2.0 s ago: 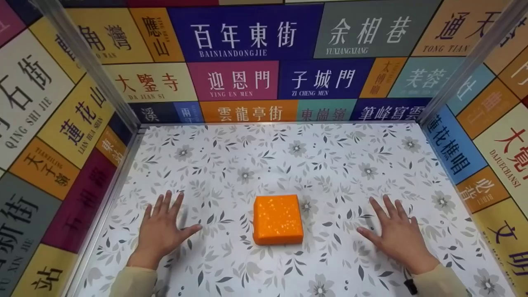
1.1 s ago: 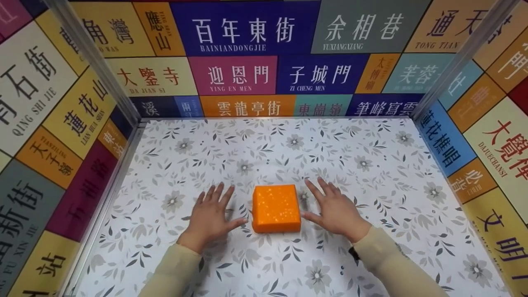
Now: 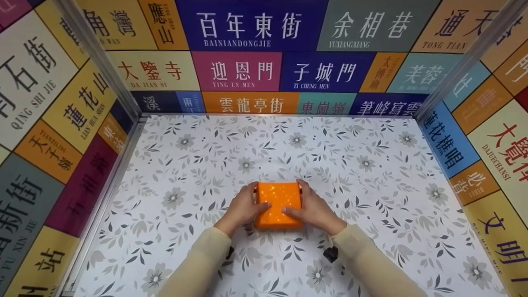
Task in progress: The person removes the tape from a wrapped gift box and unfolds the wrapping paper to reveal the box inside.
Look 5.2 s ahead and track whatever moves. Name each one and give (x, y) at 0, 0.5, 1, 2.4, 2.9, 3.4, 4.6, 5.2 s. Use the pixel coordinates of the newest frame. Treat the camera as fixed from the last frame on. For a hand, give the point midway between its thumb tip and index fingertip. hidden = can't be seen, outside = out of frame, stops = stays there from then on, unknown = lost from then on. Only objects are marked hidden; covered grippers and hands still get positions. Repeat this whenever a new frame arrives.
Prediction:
gift box: (278, 205) (282, 193) (279, 194) (279, 198) stops
orange wrapping paper with white underside: (278, 205) (282, 193) (279, 194) (279, 198) stops
left hand: (269, 188) (271, 179) (266, 173) (270, 185) (271, 195) (273, 200) (274, 207) (274, 208)
right hand: (296, 190) (301, 182) (306, 177) (299, 190) (301, 202) (302, 204) (284, 213) (284, 214)

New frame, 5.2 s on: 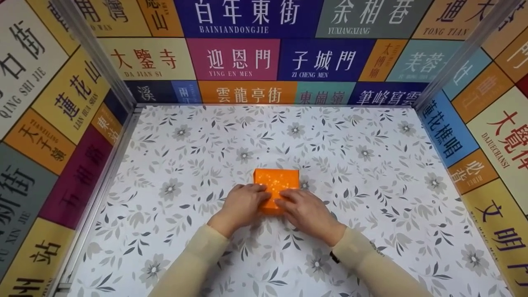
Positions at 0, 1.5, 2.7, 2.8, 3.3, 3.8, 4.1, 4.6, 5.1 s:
right hand: (283, 203) (282, 202) (284, 205) (284, 208) (285, 213) (291, 208) (300, 190) stops

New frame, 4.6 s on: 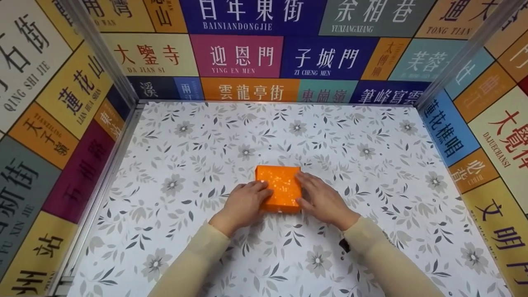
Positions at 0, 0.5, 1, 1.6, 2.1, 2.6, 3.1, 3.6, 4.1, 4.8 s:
right hand: (301, 183) (304, 186) (302, 193) (297, 193) (288, 193) stops

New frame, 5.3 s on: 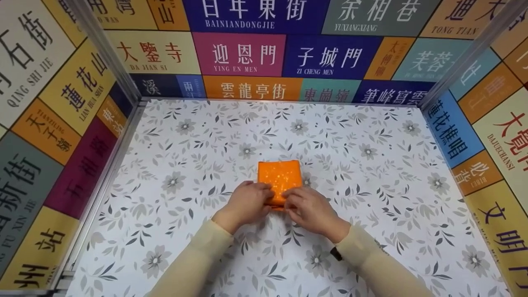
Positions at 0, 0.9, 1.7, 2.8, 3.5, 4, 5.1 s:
right hand: (292, 204) (297, 196) (298, 194) (293, 197) (300, 187) (294, 190) (294, 189)

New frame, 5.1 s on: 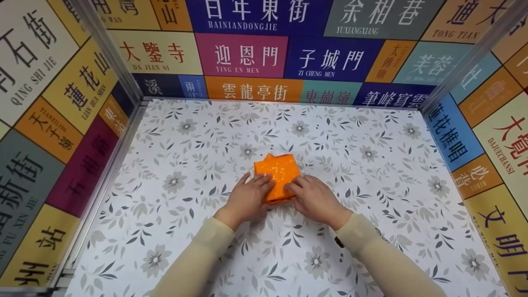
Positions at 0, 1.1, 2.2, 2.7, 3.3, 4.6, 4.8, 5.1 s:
left hand: (277, 190) (277, 184) (279, 185) (280, 184) (276, 180) (256, 168) (246, 170) (237, 178)
right hand: (294, 190) (285, 192) (293, 202) (298, 198) (311, 186) (288, 188) stops

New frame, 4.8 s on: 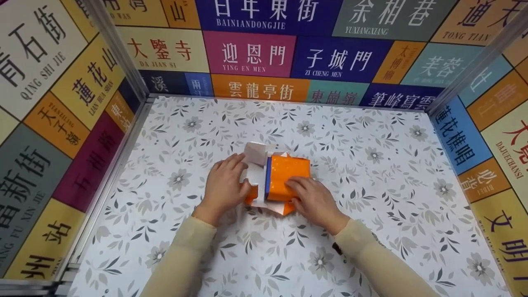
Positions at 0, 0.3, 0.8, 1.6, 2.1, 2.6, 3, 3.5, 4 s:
orange wrapping paper with white underside: (278, 180) (275, 182) (262, 182) (259, 186) (263, 187) (282, 190) (285, 191) stops
left hand: (252, 169) (243, 176) (227, 182) (228, 197) stops
right hand: (294, 187) (295, 188) (296, 186) (299, 185) (321, 184) (357, 181) (358, 197) (344, 199) (342, 201)

